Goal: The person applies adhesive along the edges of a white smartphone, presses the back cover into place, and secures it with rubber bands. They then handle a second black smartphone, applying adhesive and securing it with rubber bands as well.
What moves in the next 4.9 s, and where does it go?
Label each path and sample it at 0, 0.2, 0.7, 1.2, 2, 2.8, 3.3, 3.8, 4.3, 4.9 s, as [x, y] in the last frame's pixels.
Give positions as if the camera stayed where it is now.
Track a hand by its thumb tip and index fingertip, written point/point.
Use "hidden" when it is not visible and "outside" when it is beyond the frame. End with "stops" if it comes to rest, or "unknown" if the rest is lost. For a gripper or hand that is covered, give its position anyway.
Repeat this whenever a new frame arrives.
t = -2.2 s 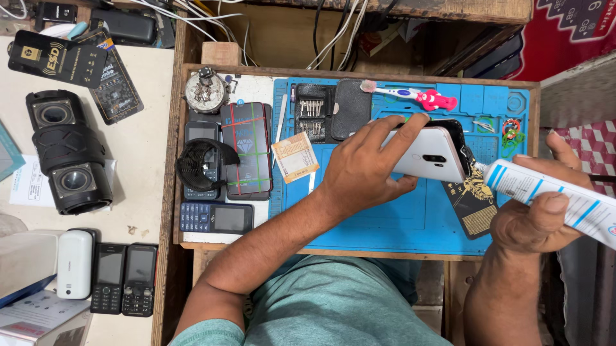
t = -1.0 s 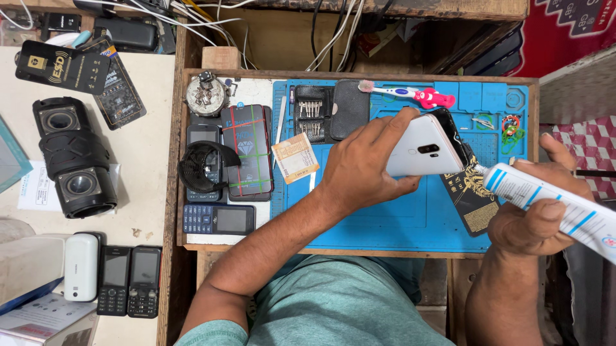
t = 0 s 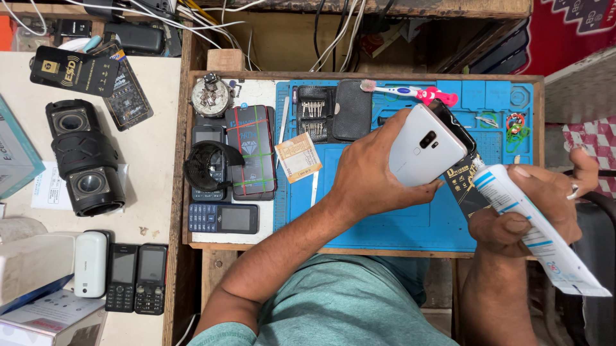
white smartphone with loose black screen: [420, 151] [419, 151] [415, 152] [418, 156] [416, 157] [415, 159] [415, 159] [415, 161] [407, 161] [388, 161]
white and blue adhesive tube: [534, 226] [523, 225] [506, 223] [517, 217] [501, 226] [494, 226] [498, 224] [519, 232] [469, 182] [438, 185]
left hand: [437, 187]/[417, 106] [438, 185]/[421, 107] [437, 185]/[415, 106] [440, 191]/[416, 109] [441, 190]/[413, 110] [436, 186]/[410, 113] [436, 187]/[410, 116] [435, 189]/[409, 115] [425, 186]/[402, 116] [403, 195]/[383, 119]
right hand: [522, 208]/[516, 171] [514, 206]/[507, 171] [497, 208]/[492, 171] [512, 207]/[504, 168] [491, 209]/[482, 176] [482, 213]/[471, 176] [483, 208]/[475, 173] [501, 222]/[485, 182] [445, 206]/[468, 148] [398, 211]/[426, 152]

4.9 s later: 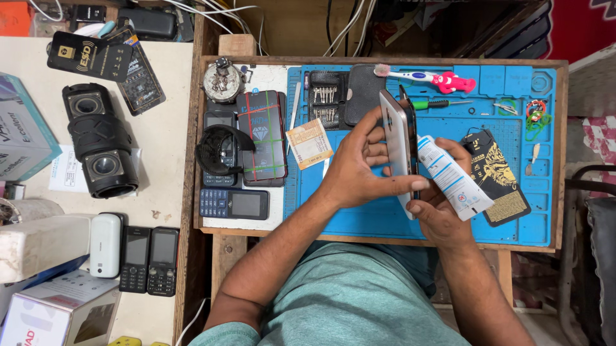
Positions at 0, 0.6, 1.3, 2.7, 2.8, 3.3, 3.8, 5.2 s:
white smartphone with loose black screen: [400, 152] [396, 155] [388, 150] [383, 146] [383, 146] [382, 146] [381, 144] [374, 135]
white and blue adhesive tube: [452, 178] [450, 179] [449, 177] [450, 196] [451, 197] [453, 204] [456, 209] [461, 221]
left hand: [415, 187]/[396, 108] [411, 149]/[399, 104] [402, 138]/[387, 114] [399, 133]/[386, 115] [400, 132]/[386, 115] [396, 129]/[385, 113] [392, 123]/[384, 114] [373, 110]/[372, 105]
right hand: [410, 204]/[440, 144] [409, 204]/[438, 143] [430, 197]/[442, 145] [432, 177]/[431, 161] [433, 178]/[430, 162] [435, 184]/[431, 168] [435, 190]/[430, 174] [441, 202]/[436, 188]

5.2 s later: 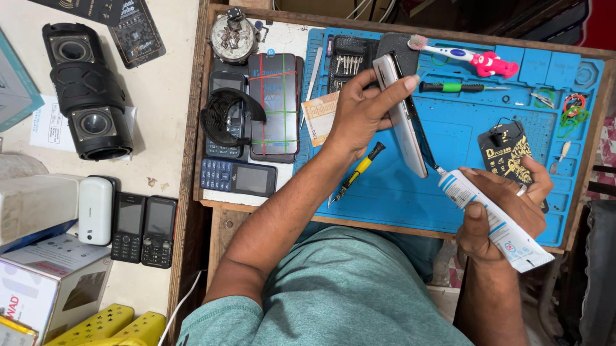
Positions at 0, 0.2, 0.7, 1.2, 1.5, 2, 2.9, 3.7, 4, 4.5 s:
white and blue adhesive tube: [492, 219] [491, 220] [559, 218] [508, 238] [505, 235] [503, 232] [506, 234] [511, 234] [513, 236] [530, 240]
left hand: [409, 87]/[403, 81] [407, 84]/[403, 82] [381, 69]/[398, 75] [377, 82]/[391, 84] [386, 85]/[393, 80] [387, 86]/[394, 79] [386, 87]/[392, 79] [385, 84]/[394, 78] [385, 84]/[395, 78] [372, 76]/[396, 83]
right hand: [476, 198]/[466, 181] [477, 197]/[467, 179] [575, 229]/[536, 189] [494, 220]/[501, 184] [491, 217]/[490, 182] [490, 213]/[490, 181] [494, 215]/[494, 183] [497, 215]/[496, 181] [498, 219]/[501, 182] [516, 223]/[513, 186]

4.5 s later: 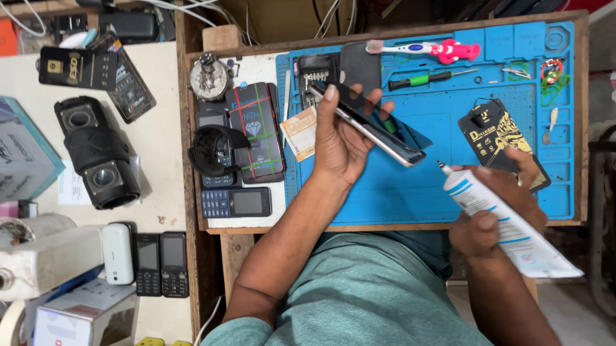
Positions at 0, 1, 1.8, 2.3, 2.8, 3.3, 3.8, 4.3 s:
white smartphone with loose black screen: [369, 124] [378, 126] [376, 127] [362, 127] [357, 112] stops
white and blue adhesive tube: [505, 223] [498, 216] [511, 218] [523, 96] [544, 168] [469, 195] stops
left hand: [329, 90]/[359, 91] [331, 92]/[370, 94] [331, 90]/[367, 92] [319, 87]/[357, 88] [296, 88]/[340, 88] [302, 93]/[346, 93] stops
right hand: [485, 207]/[482, 170] [467, 201]/[460, 166] [480, 206]/[473, 168] [499, 122]/[488, 125] [493, 156]/[512, 135] [431, 175]/[456, 148] stops

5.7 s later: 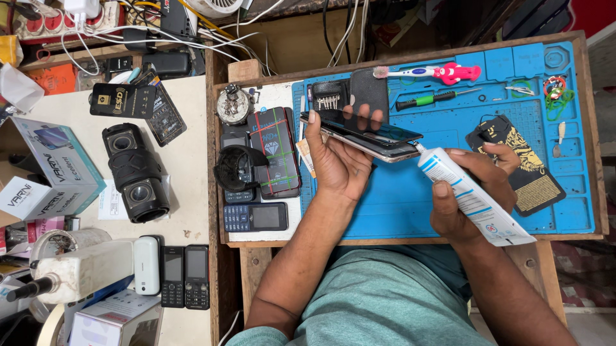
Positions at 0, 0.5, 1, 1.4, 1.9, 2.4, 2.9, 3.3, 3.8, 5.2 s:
white smartphone with loose black screen: [363, 134] [363, 134] [363, 135] [363, 135] [365, 135] [361, 135] [353, 133] [352, 144] [359, 164] [373, 164]
white and blue adhesive tube: [473, 197] [475, 196] [478, 194] [478, 195] [481, 195] [530, 169] [485, 154] [479, 141] [433, 134] [433, 134]
left hand: [309, 115]/[350, 113] [308, 115]/[350, 113] [308, 116]/[350, 112] [308, 116]/[349, 111] [309, 115]/[351, 111] [305, 115]/[348, 111] [296, 116]/[345, 113] [300, 127]/[335, 104] [347, 175]/[355, 119] [357, 190]/[368, 116]
right hand: [438, 181]/[457, 159] [441, 180]/[460, 158] [445, 179]/[464, 155] [444, 181]/[462, 157] [446, 181]/[465, 157] [499, 158]/[508, 134] [464, 168]/[464, 178] [458, 161]/[501, 168] [411, 201]/[415, 138] [404, 213]/[401, 165]

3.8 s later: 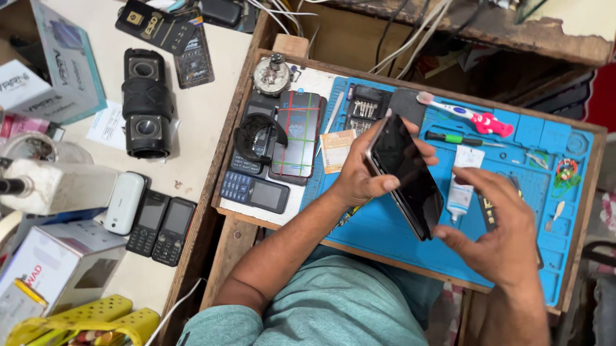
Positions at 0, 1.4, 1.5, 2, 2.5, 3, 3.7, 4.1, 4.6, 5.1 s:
left hand: [395, 182]/[411, 132] [397, 200]/[425, 135] [397, 200]/[426, 133] [392, 204]/[429, 133] [387, 205]/[429, 135] [385, 202]/[427, 134] [384, 187]/[420, 130] [382, 179]/[417, 126] [357, 150]/[405, 116] [401, 148]/[418, 106]
right hand: [432, 227]/[462, 171] [419, 236]/[436, 191] [419, 237]/[436, 193] [423, 241]/[440, 195] [422, 242]/[438, 195] [421, 242]/[437, 192] [422, 239]/[438, 189] [416, 239]/[433, 187] [420, 209]/[429, 194] [419, 209]/[416, 205]

